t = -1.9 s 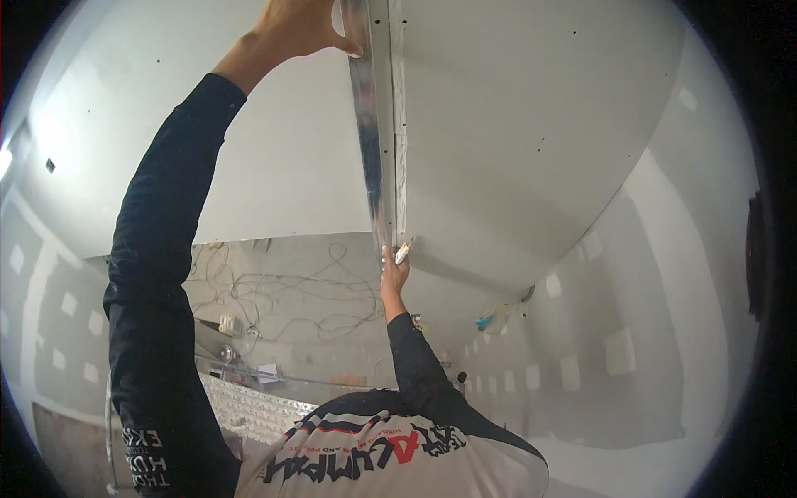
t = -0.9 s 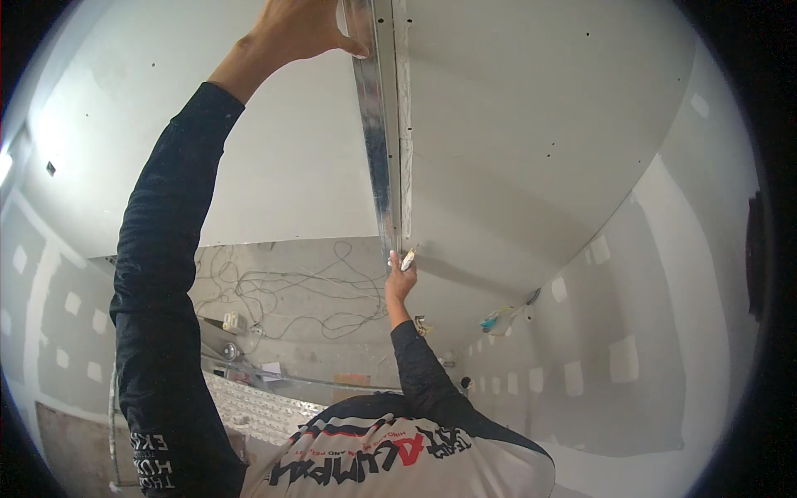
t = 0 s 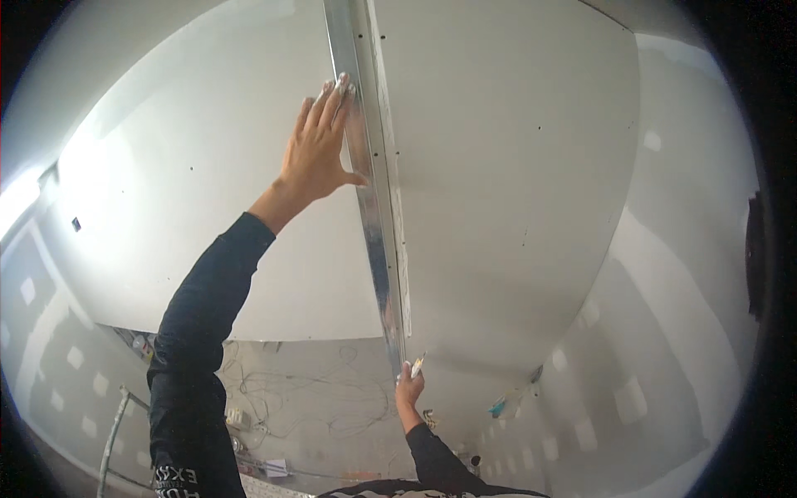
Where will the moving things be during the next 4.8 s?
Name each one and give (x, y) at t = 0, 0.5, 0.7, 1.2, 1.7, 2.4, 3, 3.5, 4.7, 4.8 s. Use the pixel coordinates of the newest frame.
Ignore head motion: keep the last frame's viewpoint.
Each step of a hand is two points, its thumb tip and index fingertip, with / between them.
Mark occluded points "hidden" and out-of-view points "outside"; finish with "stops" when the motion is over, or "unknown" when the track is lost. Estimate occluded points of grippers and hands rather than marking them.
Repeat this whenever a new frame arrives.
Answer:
long metal channel: (370, 218) (369, 213) (371, 218) (369, 216) (370, 216) (372, 222) (371, 218) (373, 229) (376, 260) (375, 256)
utility knife: (417, 367) (407, 374) (414, 352) (393, 142) (382, 109) (385, 181) (377, 103) (390, 242) (399, 298) (402, 293)
left hand: (366, 177)/(351, 88) (362, 178)/(354, 87) (363, 177)/(355, 85) (365, 179)/(357, 86) (364, 172)/(355, 87) (361, 171)/(354, 87) (363, 173)/(353, 89) (355, 165)/(349, 84) (374, 208)/(362, 115) (370, 210)/(359, 117)
right hand: (406, 360)/(405, 366) (400, 381)/(401, 374) (411, 357)/(416, 340) (391, 152)/(404, 127) (378, 112)/(386, 92) (386, 203)/(391, 172) (375, 118)/(382, 91) (389, 260)/(395, 230) (402, 314)/(407, 290) (404, 306)/(409, 281)

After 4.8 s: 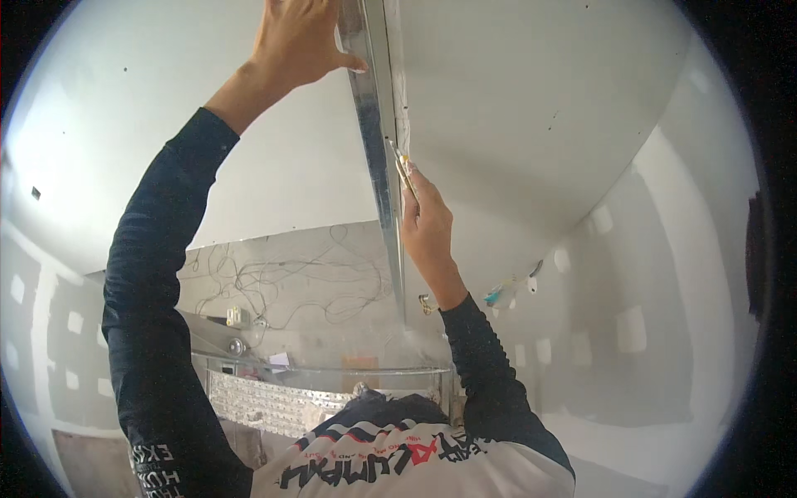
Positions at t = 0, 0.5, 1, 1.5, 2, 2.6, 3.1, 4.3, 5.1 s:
long metal channel: (370, 124) (369, 125) (369, 127) (370, 129) (370, 129) (370, 131) (371, 133) (365, 80) (372, 116)
utility knife: (403, 171) (394, 148) (390, 117) (397, 192) (402, 244) (400, 239) (401, 241) hidden (390, 42)
left hand: (361, 68)/outside (365, 67)/outside (355, 53)/outside (357, 66)/outside (359, 64)/outside unknown
right hand: (406, 186)/(412, 156) (395, 168)/(403, 137) (389, 141)/(398, 108) (400, 217)/(404, 192) (403, 256)/(406, 235) stops

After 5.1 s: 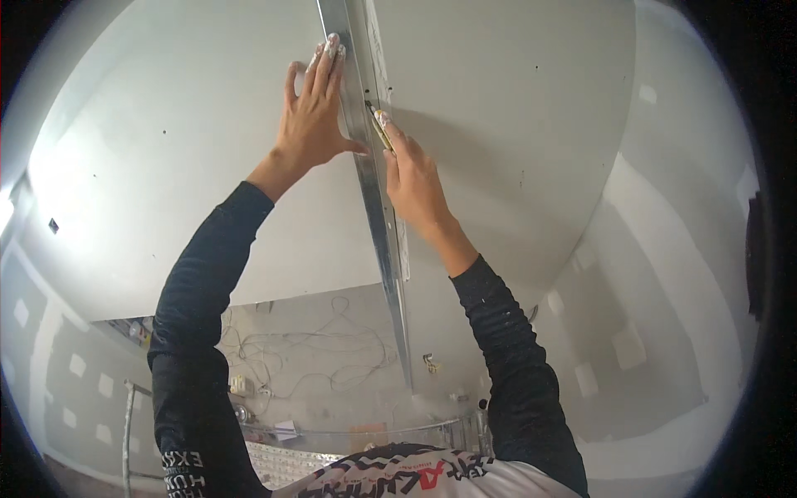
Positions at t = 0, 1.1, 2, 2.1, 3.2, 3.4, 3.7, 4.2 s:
long metal channel: (370, 189) (374, 199) (393, 210) (402, 219) (586, 330) (589, 324) (578, 326) (580, 296)
utility knife: (381, 127) (411, 321) (412, 286) (419, 291) (562, 367) (562, 366) (553, 364) (543, 355)
left hand: (369, 144)/(343, 51) (364, 150)/(363, 58) (407, 160)/(397, 102) (422, 168)/(408, 109) (574, 302)/(571, 267) (435, 382)/(438, 362) (340, 438)/(341, 424) (321, 475)/(310, 470)
right hand: (388, 149)/(388, 112) (410, 327)/(415, 305) (398, 287)/(418, 278) (405, 295)/(425, 285) (553, 361)/(553, 365) (554, 358)/(556, 362) (545, 358)/(546, 359) (536, 350)/(545, 346)

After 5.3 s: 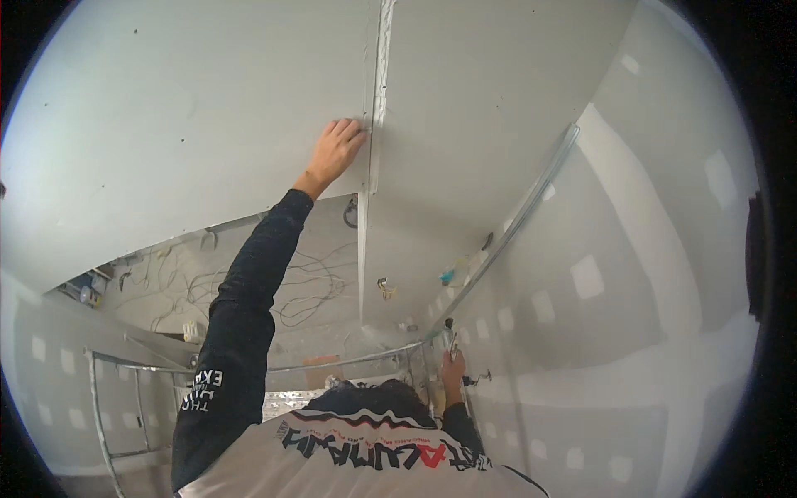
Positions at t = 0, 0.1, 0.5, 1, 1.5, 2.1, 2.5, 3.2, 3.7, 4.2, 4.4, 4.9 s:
utility knife: (453, 345) (450, 350) (450, 352) (435, 290) (417, 306) (422, 299) (426, 202) outside outside outside outside outside
left hand: (361, 137)/(366, 128) (360, 137)/(366, 127) (359, 140)/(362, 128) (370, 314)/(368, 312) (348, 174)/(350, 185) (348, 319)/(340, 310) (264, 143)/(253, 131) outside outside outside outside (466, 19)/outside
right hand: (446, 347)/(452, 350) (443, 350)/(452, 352) (441, 355)/(450, 349) (428, 300)/(433, 286) (413, 314)/(415, 301) (417, 309)/(420, 294) (428, 217)/(431, 198) outside outside outside outside outside

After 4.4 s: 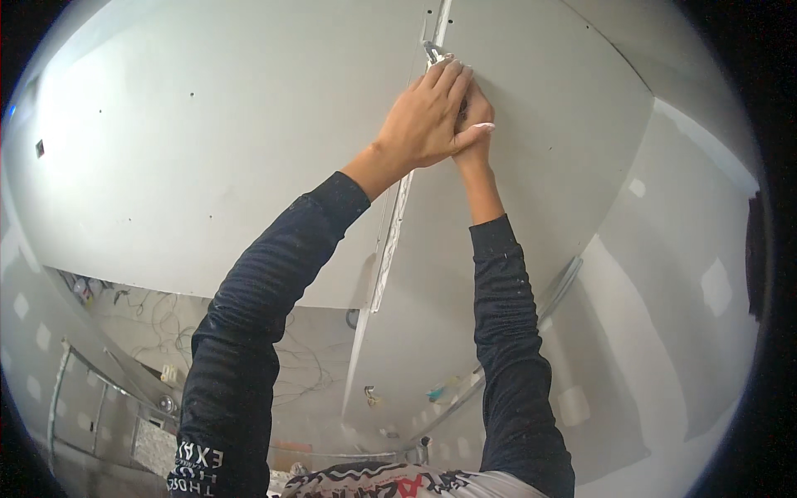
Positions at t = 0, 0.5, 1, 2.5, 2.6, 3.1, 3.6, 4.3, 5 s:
utility knife: (437, 57) (430, 99) (418, 139) (443, 38) (444, 42) (445, 99) (448, 57) (451, 135) (429, 136)
left hand: (492, 125)/(465, 65) (484, 161)/(457, 108) (468, 195)/(444, 143) (360, 87)/(361, 73) (349, 23)/(348, 9) outside outside (358, 105)/(396, 101) (357, 31)/outside
right hand: (442, 86)/(449, 74) (437, 131)/(443, 127) (424, 168)/(431, 152) (448, 49)/(450, 33) (449, 54)/(451, 37) (450, 101)/(452, 84) (451, 64)/(453, 48) (450, 144)/(454, 127) (436, 146)/(435, 128)

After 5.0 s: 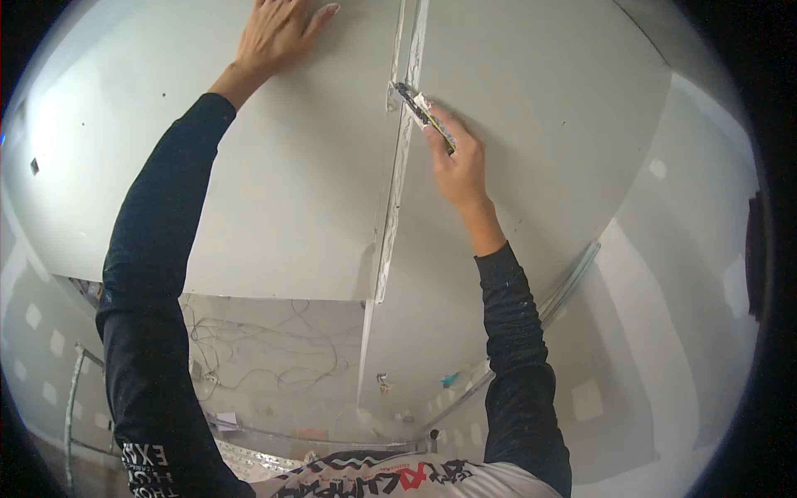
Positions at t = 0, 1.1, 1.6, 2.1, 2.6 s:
utility knife: (423, 115) (424, 124) (413, 168) (404, 214) (393, 252)
right hand: (433, 125)/(430, 106) (430, 137)/(429, 118) (420, 180)/(418, 154) (409, 223)/(407, 199) (398, 260)/(398, 241)

